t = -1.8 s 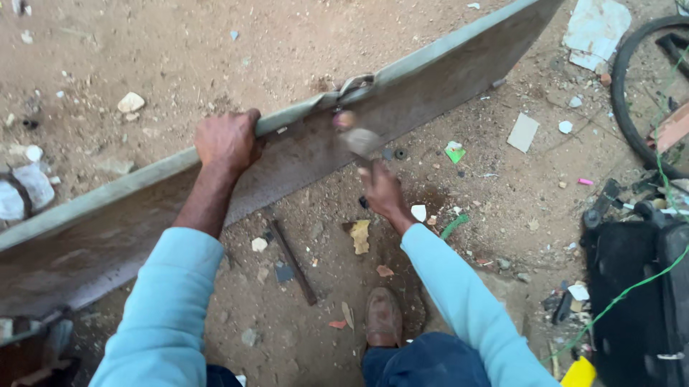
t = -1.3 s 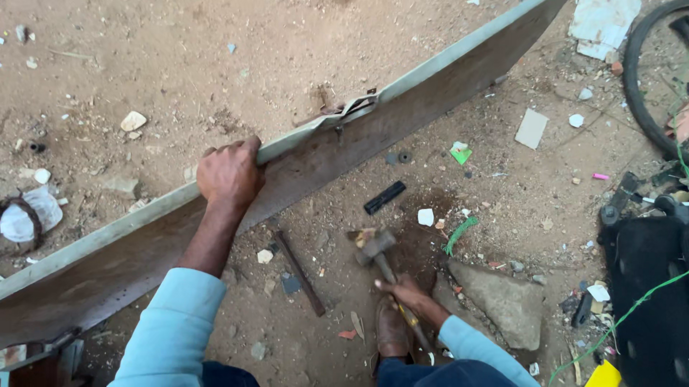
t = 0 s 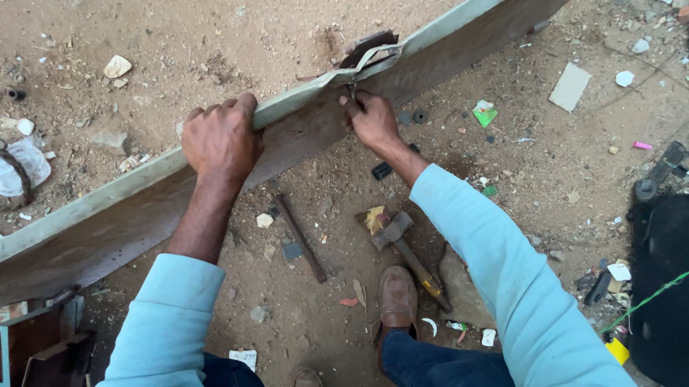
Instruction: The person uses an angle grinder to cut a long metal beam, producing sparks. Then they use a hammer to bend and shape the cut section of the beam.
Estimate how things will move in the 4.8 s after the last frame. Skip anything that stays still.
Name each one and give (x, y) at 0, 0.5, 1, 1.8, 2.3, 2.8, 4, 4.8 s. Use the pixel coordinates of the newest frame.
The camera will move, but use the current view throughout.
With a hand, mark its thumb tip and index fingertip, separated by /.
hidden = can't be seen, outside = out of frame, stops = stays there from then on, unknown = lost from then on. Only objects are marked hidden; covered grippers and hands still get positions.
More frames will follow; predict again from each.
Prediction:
long grey metal door panel with rusty lock plate: (307, 127) (304, 125) (303, 129) (301, 125) (306, 119) (313, 120) (303, 107) (300, 115)
short sledge hammer: (407, 250) (407, 250) (407, 250) (407, 249) (420, 227) (442, 186) (465, 182) (423, 252)
left hand: (243, 123)/(243, 117) (246, 122)/(240, 113) (257, 126)/(240, 118) (251, 126)/(241, 119) (250, 121)/(246, 105) (250, 123)/(252, 109) (248, 109)/(242, 89) (253, 107)/(241, 85)
right hand: (346, 100)/(345, 102) (342, 100)/(343, 108) (387, 220)/(401, 217) (412, 283)/(414, 271) (405, 257)/(411, 246) (414, 153)/(423, 125) (436, 176)/(435, 158) (436, 270)/(434, 262)

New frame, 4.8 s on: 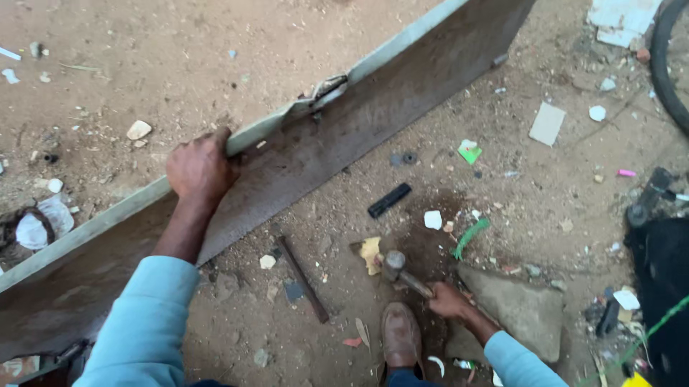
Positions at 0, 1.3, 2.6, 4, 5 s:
long grey metal door panel with rusty lock plate: (280, 159) (373, 181) (389, 139) (358, 297) (401, 329)
left hand: (237, 156)/(226, 138) (320, 213)/(309, 187) (344, 230)/(362, 177) outside outside
right hand: (426, 296)/(424, 289) (435, 306)/(443, 289) outside outside outside

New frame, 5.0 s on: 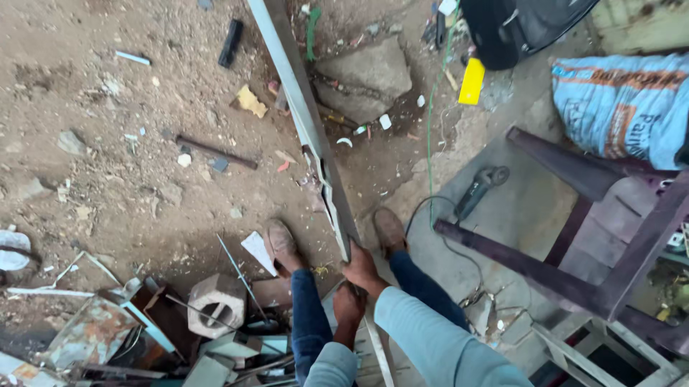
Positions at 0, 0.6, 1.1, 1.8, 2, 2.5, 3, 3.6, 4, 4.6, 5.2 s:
long grey metal door panel with rusty lock plate: (323, 167) (320, 192) (316, 195) (292, 185) (289, 180) (281, 179) (274, 184) (288, 176) (291, 178) (295, 187) (291, 184)
left hand: (367, 290)/(354, 285) (339, 229)/(328, 235) (335, 140)/(314, 130) (305, 136)/(295, 127) (300, 129)/(283, 115) (291, 129)/(281, 120) (288, 123)/(277, 113) (295, 110)/(278, 101) (308, 143)/(286, 132) (356, 265)/(344, 251) (353, 248)/(349, 243)
right hand: (338, 264)/(345, 239) (356, 280)/(356, 253) (345, 267)/(347, 240) (337, 257)/(337, 227) (337, 247)/(335, 219) (332, 248)/(332, 220) (328, 244)/(331, 213) (335, 227)/(341, 206) (339, 220)/(344, 207) (330, 225)/(333, 215) (349, 177)/(354, 179)

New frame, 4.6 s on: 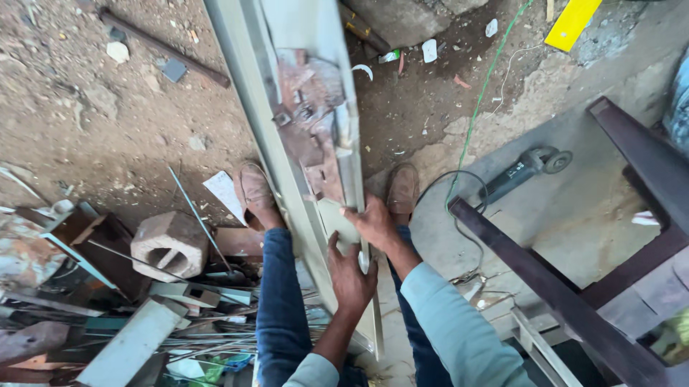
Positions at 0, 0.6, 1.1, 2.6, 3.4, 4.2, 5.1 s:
long grey metal door panel with rusty lock plate: (293, 134) (287, 130) (298, 127) (289, 109) stops
short sledge hammer: (354, 22) (354, 22) (357, 24) (435, 202) (356, 129) (348, 140) (442, 117)
left hand: (375, 265)/(360, 245) (374, 246)/(368, 236) (385, 245)/(377, 234) (388, 246)/(385, 239) (321, 234)/(325, 235) (318, 236)/(322, 245) (322, 241)/(325, 248)
right hand: (344, 210)/(348, 193) (376, 137)/(381, 138) (358, 48)/(366, 41) (427, 249)/(423, 241) (368, 152)/(379, 158) (359, 158)/(369, 161) (381, 155)/(396, 139)

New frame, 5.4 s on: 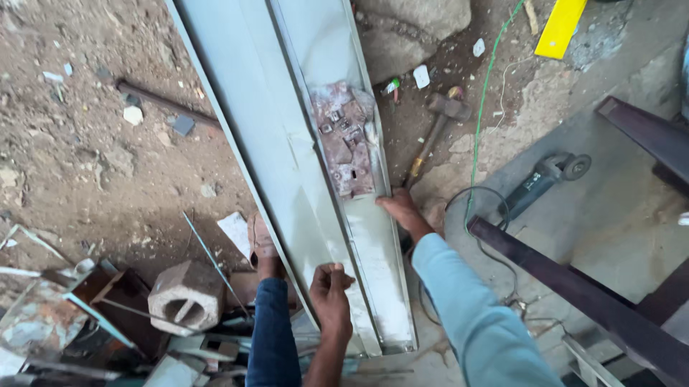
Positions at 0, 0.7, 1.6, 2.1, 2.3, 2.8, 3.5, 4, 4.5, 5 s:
long grey metal door panel with rusty lock plate: (301, 145) (291, 181) (275, 186) (273, 185) (273, 183) (270, 186) (271, 181) (296, 174) (293, 152) (290, 149)
left hand: (340, 265)/(343, 271) (349, 267)/(316, 247) (317, 274)/(297, 262) (320, 275)/(305, 260) (319, 274)/(304, 260) (317, 275)/(300, 259) (321, 271)/(302, 261) (358, 280)/(326, 248) (345, 279)/(331, 260) (352, 277)/(338, 259)
right hand: (376, 201)/(382, 199) (332, 299)/(342, 270) (298, 188)/(290, 177) (304, 184)/(292, 176) (299, 187)/(291, 181) (344, 201)/(345, 175) (372, 175)/(384, 153) (380, 224)/(377, 222) (371, 189)/(378, 195) (408, 148)/(412, 147)

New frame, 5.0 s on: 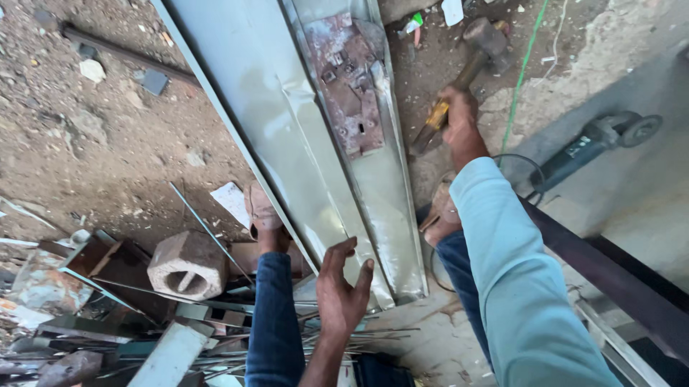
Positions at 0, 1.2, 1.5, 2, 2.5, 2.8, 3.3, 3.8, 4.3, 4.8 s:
long grey metal door panel with rusty lock plate: (296, 102) (296, 102) (296, 102) (296, 102) (296, 102) (296, 102) (286, 94) (299, 154) (283, 163) (266, 162)
short sledge hammer: (469, 73) (501, 96) (676, 134) (440, 74) (396, 77) (445, 104) (455, 102) stops
left hand: (370, 266)/(353, 244) (351, 264)/(339, 245) (349, 266)/(339, 247) (349, 261)/(338, 246) (349, 266)/(341, 252) (349, 262)/(339, 250) (349, 259)/(340, 247) (369, 272)/(328, 234) (346, 260)/(328, 249) (339, 264)/(323, 249)
right hand: (441, 94)/(445, 92) (446, 170)/(463, 157) (489, 142)/(508, 140) (411, 154)/(419, 149) (392, 149)/(398, 139) (416, 159)/(421, 157) (384, 153)/(407, 133) (378, 259)/(396, 253) (332, 304)/(353, 268) (362, 202)/(359, 189)

